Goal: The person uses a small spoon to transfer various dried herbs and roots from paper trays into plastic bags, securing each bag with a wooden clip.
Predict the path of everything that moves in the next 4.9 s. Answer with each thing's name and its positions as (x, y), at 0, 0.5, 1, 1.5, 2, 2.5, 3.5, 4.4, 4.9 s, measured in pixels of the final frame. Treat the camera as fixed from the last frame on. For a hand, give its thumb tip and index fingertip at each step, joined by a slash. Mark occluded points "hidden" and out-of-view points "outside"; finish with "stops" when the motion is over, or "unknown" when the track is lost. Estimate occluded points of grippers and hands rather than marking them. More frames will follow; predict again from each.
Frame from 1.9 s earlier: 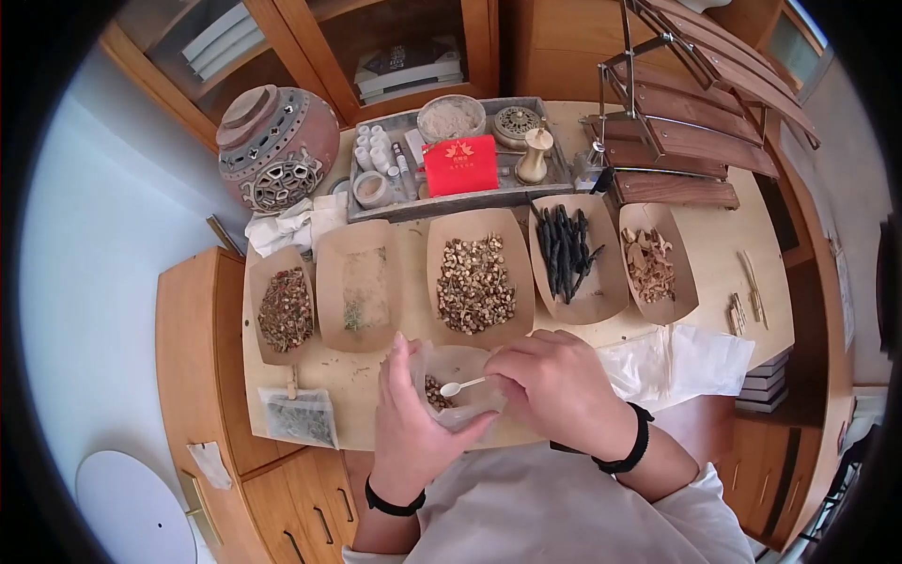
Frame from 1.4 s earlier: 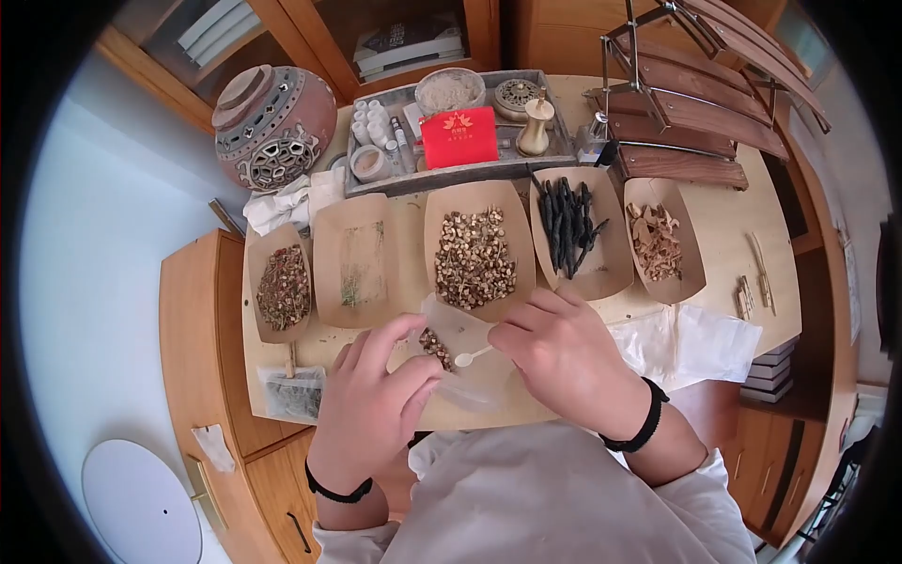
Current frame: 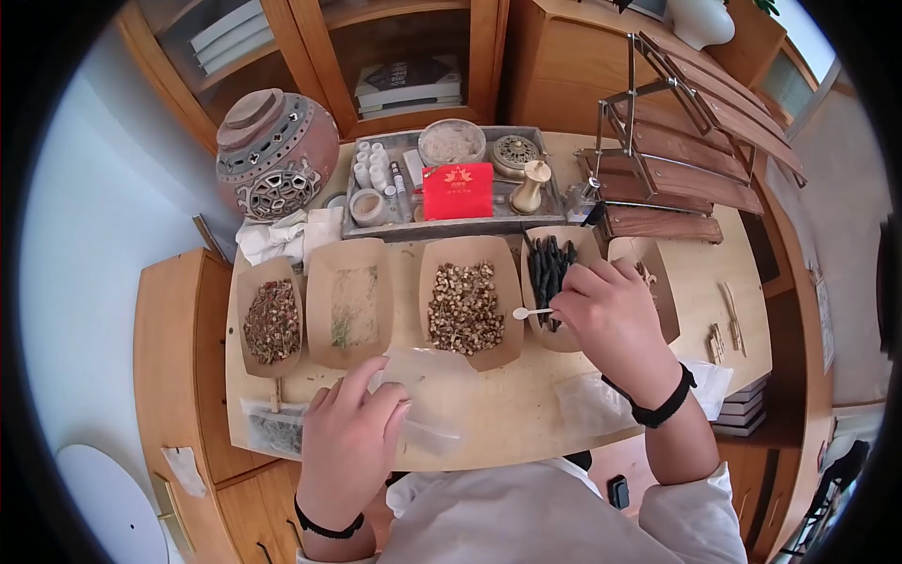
small white spoon: (533, 312) (504, 294) (475, 309) (470, 328) (472, 310) (502, 267) (463, 308) (484, 397) (471, 380)
clear plastic zip bag: (427, 399) (431, 396) (427, 400) (434, 395) (414, 409) (415, 402) (420, 402) (460, 436) (443, 410)
left hand: (403, 409)/(396, 402) (399, 404)/(396, 396) (398, 405)/(393, 400) (405, 396)/(399, 393) (393, 415)/(385, 415) (404, 400)/(398, 399) (400, 397)/(398, 393) (430, 445)/(419, 441) (416, 428)/(404, 424)
right hand: (571, 313)/(571, 316) (538, 284)/(535, 287) (500, 306)/(502, 299) (510, 325)/(512, 322) (525, 305)/(525, 305) (535, 253)/(534, 257) (492, 305)/(491, 300) (530, 399)/(523, 394) (512, 373)/(506, 367)

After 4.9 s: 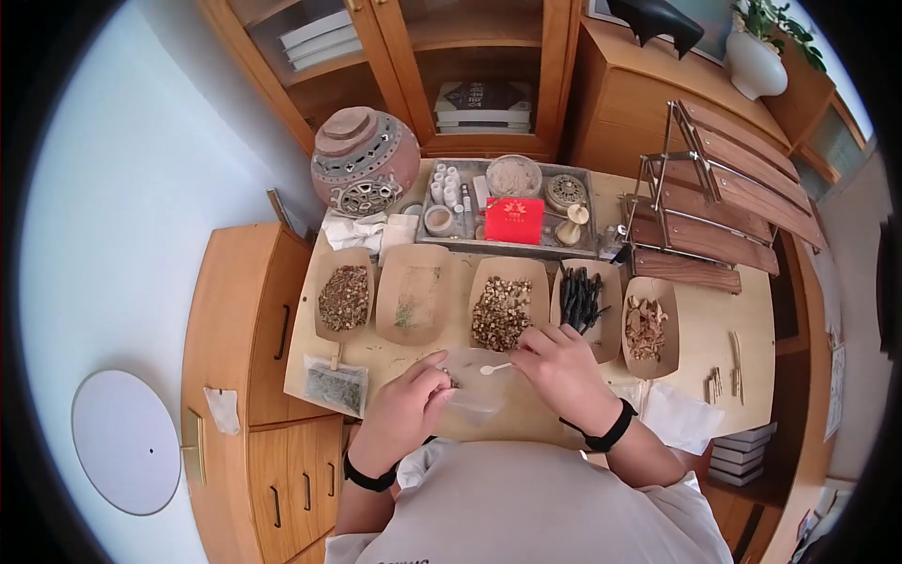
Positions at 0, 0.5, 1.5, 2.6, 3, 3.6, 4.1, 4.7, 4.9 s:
small white spoon: (496, 368) (517, 330) (508, 277) (511, 298) (458, 343) (532, 283) (511, 310) (501, 313) (469, 340)
clear plastic zip bag: (471, 385) (463, 380) (458, 371) stops
left hand: (449, 394)/(441, 390) (442, 393)/(433, 387) (442, 371)/(434, 366) stops
right hand: (528, 368)/(523, 363) (547, 335)/(546, 329) (531, 271)/(531, 272) (527, 295)/(530, 294) (494, 344)/(498, 344) (558, 277)/(557, 280) (528, 306)/(527, 302) (525, 308)/(524, 307) (506, 340)/(503, 336)

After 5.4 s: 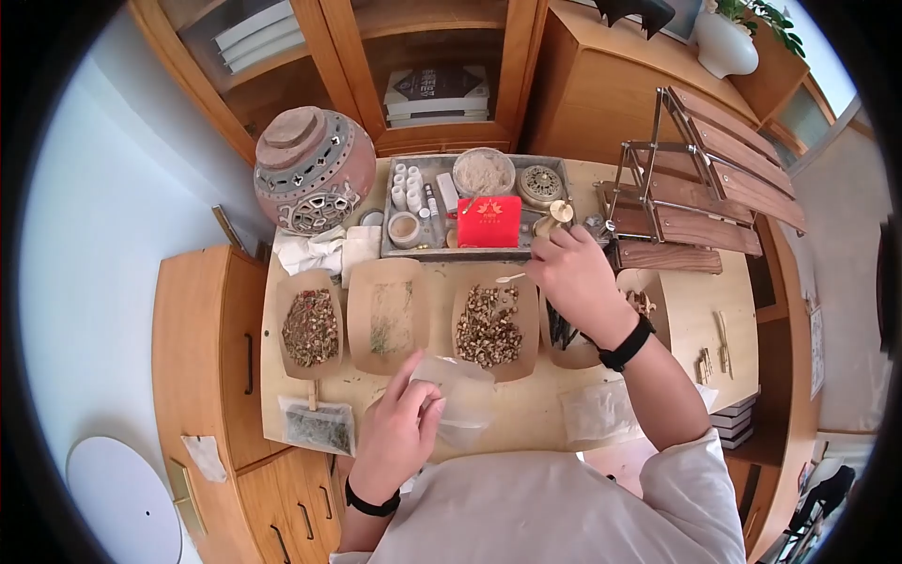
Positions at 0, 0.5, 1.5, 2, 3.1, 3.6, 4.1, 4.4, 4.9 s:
small white spoon: (510, 278) (500, 313) (485, 347) (522, 287) (500, 327) (484, 352) (545, 349) (561, 348) (533, 343)
clear plastic zip bag: (457, 400) (458, 401) (458, 399) (459, 399) (459, 399) (456, 399) (452, 405) (467, 413) (476, 418)
left hand: (439, 403)/(430, 400) (440, 405)/(431, 401) (439, 404)/(430, 402) (438, 404)/(431, 401) (442, 404)/(433, 401) (439, 403)/(430, 399) (435, 412)/(427, 407) (445, 423)/(437, 420) (455, 429)/(446, 427)
right hand: (543, 276)/(544, 278) (522, 300)/(522, 302) (511, 341)/(511, 339) (553, 285)/(552, 287) (524, 320)/(521, 320) (525, 358)/(523, 353) (590, 355)/(583, 352) (600, 348)/(599, 347) (570, 340)/(568, 339)

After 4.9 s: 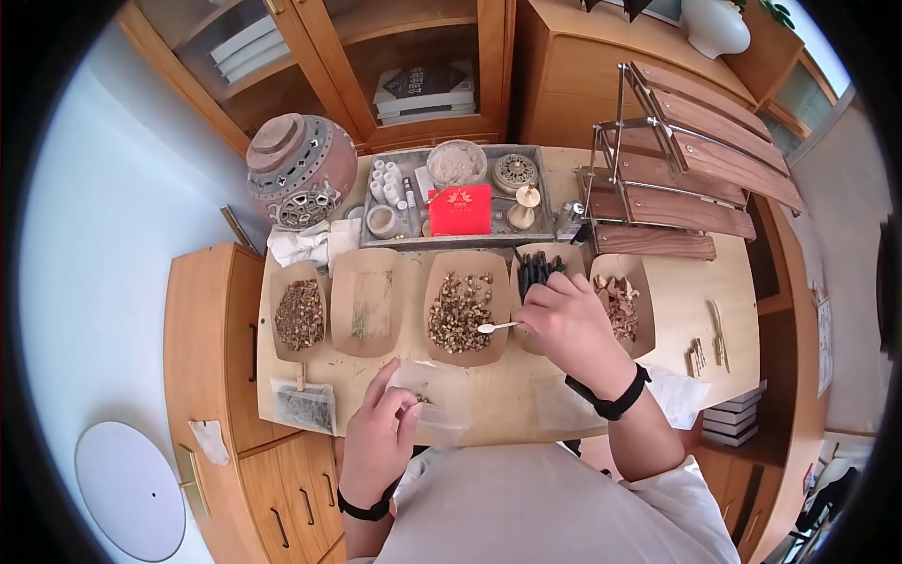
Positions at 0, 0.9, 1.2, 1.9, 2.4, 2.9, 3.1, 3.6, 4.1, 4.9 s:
small white spoon: (495, 327) (493, 291) (485, 315) (465, 331) (490, 295) (482, 298) (475, 312) (468, 314) (433, 359) (485, 309)
left hand: (415, 408)/(408, 406) (404, 400)/(396, 395) stops
right hand: (533, 324)/(529, 323) (511, 274)/(514, 277) (497, 310)/(496, 309) (487, 328)/(487, 323) (521, 289)/(519, 291) (508, 289)/(506, 292) (492, 307)/(490, 306) (488, 310)/(488, 307) (468, 352)/(466, 350) (510, 297)/(509, 298)

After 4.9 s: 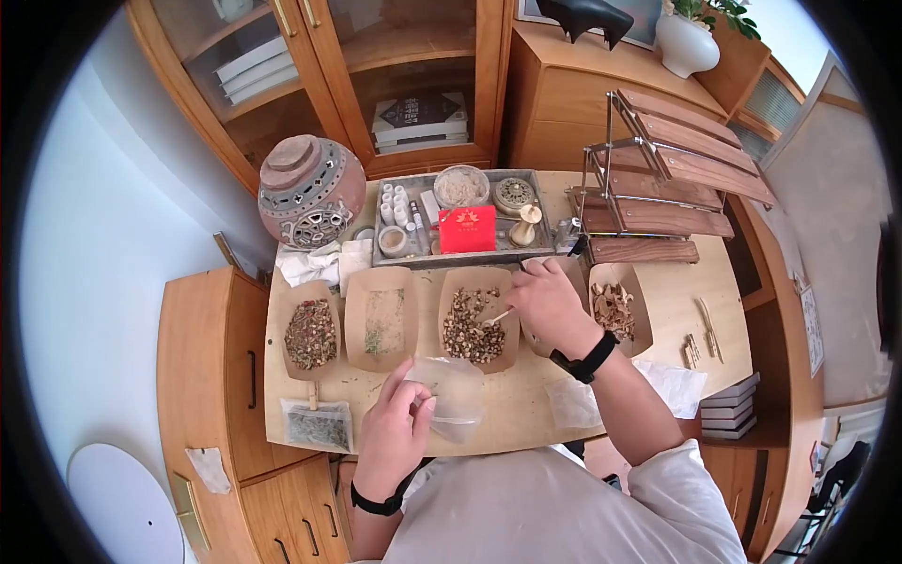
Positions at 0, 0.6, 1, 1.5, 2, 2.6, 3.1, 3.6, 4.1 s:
small white spoon: (496, 319) (484, 332) (483, 330) (466, 358) (513, 325) (492, 337) (482, 338) (468, 354) (506, 299)
right hand: (519, 306)/(518, 307) (501, 330)/(501, 328) (506, 329)/(504, 326) (506, 348)/(504, 347) (538, 319)/(539, 320) (506, 334)/(506, 333) (502, 336)/(501, 334) (492, 351)/(490, 347) (528, 297)/(529, 296)

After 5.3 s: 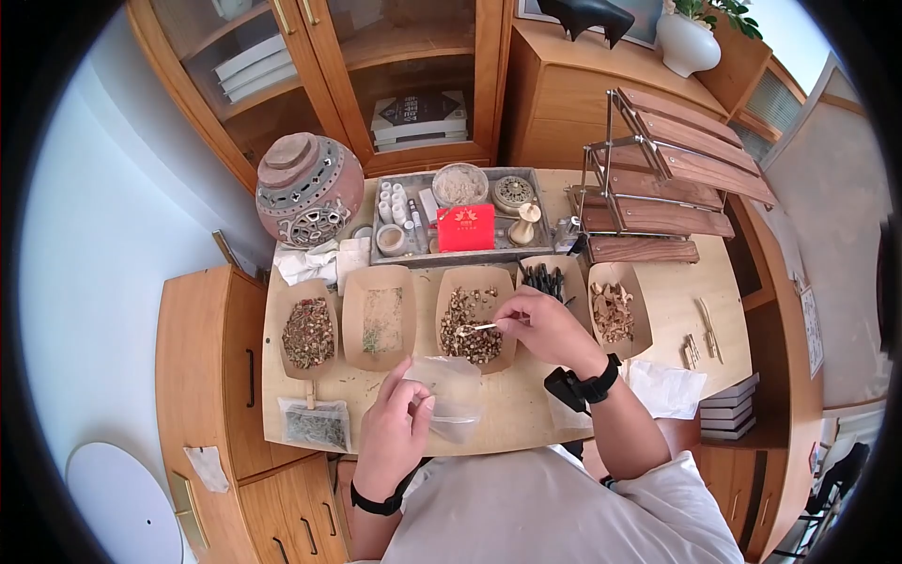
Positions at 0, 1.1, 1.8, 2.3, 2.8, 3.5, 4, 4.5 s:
small white spoon: (478, 329) (476, 303) (484, 287) (474, 327) (475, 333) (497, 309) (489, 339) (482, 345)
right hand: (501, 325)/(501, 323) (505, 303)/(500, 299) (515, 289)/(506, 284) (494, 321)/(487, 323) (496, 330)/(489, 330) (524, 311)/(519, 307) (507, 336)/(503, 334) (505, 340)/(500, 336)

